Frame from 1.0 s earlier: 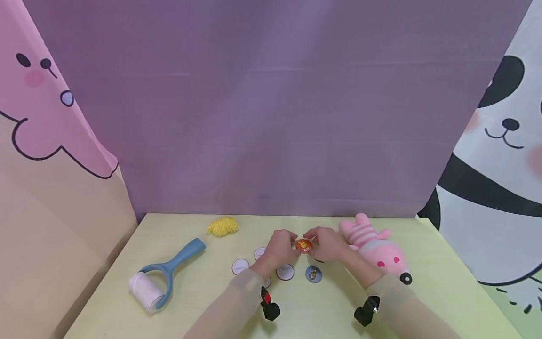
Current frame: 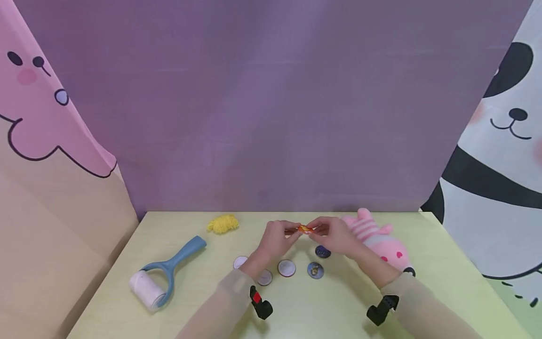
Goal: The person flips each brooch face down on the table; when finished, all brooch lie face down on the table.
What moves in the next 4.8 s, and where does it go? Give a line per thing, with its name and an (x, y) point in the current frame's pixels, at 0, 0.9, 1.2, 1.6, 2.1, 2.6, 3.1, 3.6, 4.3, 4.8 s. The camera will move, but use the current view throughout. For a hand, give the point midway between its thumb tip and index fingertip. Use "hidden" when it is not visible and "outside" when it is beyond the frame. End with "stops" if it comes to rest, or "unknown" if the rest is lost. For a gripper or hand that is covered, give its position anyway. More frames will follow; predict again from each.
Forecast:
orange brooch with white back: (304, 229) (304, 219) (305, 221) (304, 227) (301, 237) (299, 241) (298, 245) (299, 247) stops
thin white pick: (292, 232) (291, 215) (291, 222) (291, 231) (290, 241) (288, 239) (289, 242) hidden hidden hidden
thin white pick: (315, 229) (319, 221) (320, 218) (320, 223) (317, 234) (316, 236) (314, 240) (312, 243) (315, 241) (317, 240)
left hand: (311, 227) (308, 214) (311, 220) (311, 224) (309, 235) (307, 238) (307, 242) (308, 245) (306, 248) (315, 244)
right hand: (317, 230) (317, 214) (317, 216) (316, 221) (313, 231) (312, 235) (312, 240) (313, 243) (310, 249) (320, 240)

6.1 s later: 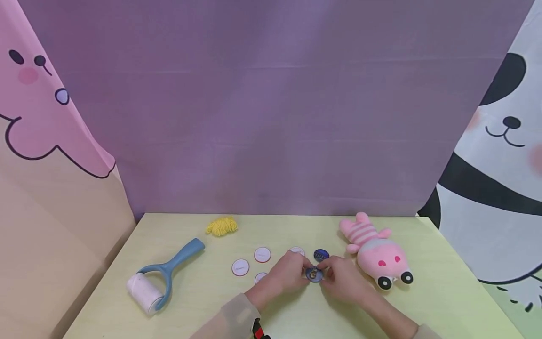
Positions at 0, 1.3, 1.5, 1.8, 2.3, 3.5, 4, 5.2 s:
light blue cartoon brooch with white back: (314, 275) (318, 254) (318, 251) (318, 247) (317, 249) (316, 267) (315, 272) (314, 276)
thin white pick: hidden hidden hidden (327, 243) (333, 245) (327, 266) (326, 265) (332, 259)
left hand: (320, 271) (322, 248) (323, 246) (324, 243) (324, 247) (324, 262) (323, 267) (316, 277)
right hand: (328, 272) (329, 250) (331, 247) (331, 242) (330, 244) (328, 260) (327, 265) (327, 272)

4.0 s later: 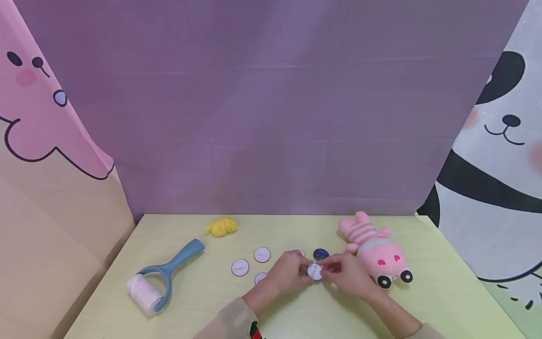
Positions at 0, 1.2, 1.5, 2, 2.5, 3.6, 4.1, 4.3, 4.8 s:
dark blue brooch with white back: (321, 254) (321, 254) (321, 254) (321, 254) (322, 254) (327, 244) (325, 247) (325, 249) (322, 257)
thin white pick: hidden hidden hidden hidden hidden hidden (314, 241) (314, 244) (313, 253)
thin white pick: (326, 265) (332, 258) (334, 257) hidden hidden (336, 239) (339, 244) (339, 246) (333, 255)
left hand: (323, 267) (315, 277) (324, 255) (324, 247) (325, 251) (331, 235) (332, 244) (332, 246) (330, 254)
right hand: (327, 264) (327, 271) (335, 255) (338, 251) (335, 254) (340, 239) (338, 242) (337, 244) (336, 252)

